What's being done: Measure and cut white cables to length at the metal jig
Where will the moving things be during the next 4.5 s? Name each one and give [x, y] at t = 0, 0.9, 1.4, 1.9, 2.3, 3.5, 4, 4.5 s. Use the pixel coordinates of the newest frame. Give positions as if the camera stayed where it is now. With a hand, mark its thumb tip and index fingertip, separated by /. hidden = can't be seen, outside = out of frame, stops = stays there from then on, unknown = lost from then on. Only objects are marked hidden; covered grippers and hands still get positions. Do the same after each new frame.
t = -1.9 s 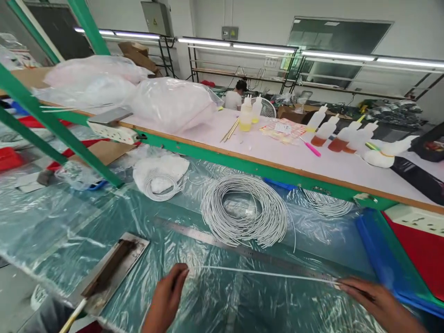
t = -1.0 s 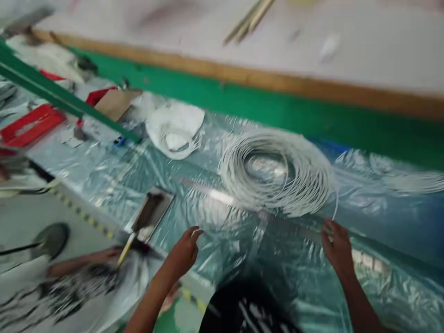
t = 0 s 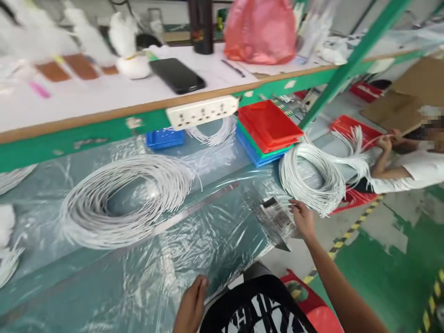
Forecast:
white cable: hidden hidden [205, 260] [186, 282] [183, 283] [130, 262] hidden hidden
left hand: [206, 280]/[210, 287] [274, 216]/[268, 223] [272, 220]/[272, 226] [269, 224]/[271, 227] [272, 224]/[275, 228] unknown
right hand: [291, 205]/[286, 202] [280, 199]/[277, 197] [281, 203]/[278, 200] [281, 204]/[279, 201] [282, 206]/[280, 202] [160, 232]/[177, 236] unknown

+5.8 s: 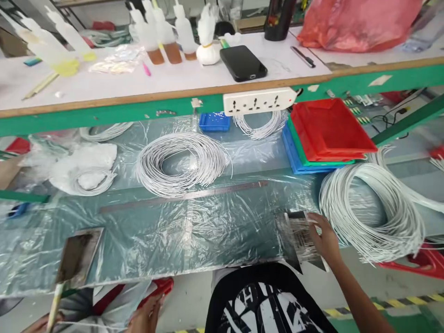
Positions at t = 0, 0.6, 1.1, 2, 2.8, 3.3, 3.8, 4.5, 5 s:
white cable: [90, 326] [197, 265] [181, 266] [166, 251] [184, 263] outside [157, 286] [164, 148] hidden
left hand: [161, 301]/[161, 298] [278, 229]/[280, 233] [283, 230]/[285, 233] [282, 241]/[284, 239] [286, 234]/[286, 234] unknown
right hand: [311, 222]/[306, 214] [304, 210]/[303, 210] [305, 210]/[304, 211] unknown

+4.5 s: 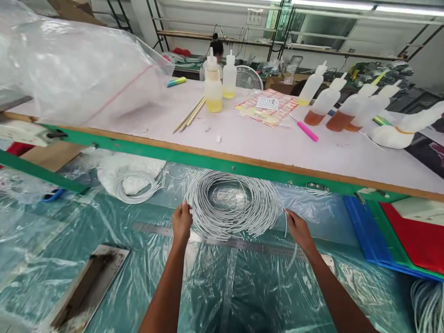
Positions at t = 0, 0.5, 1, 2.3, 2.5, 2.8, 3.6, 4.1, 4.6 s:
white cable: hidden hidden outside outside outside [254, 332] [249, 316] outside outside
right hand: [287, 214]/[280, 209] [274, 247]/[271, 235] [278, 305]/[269, 290] outside outside outside outside outside outside

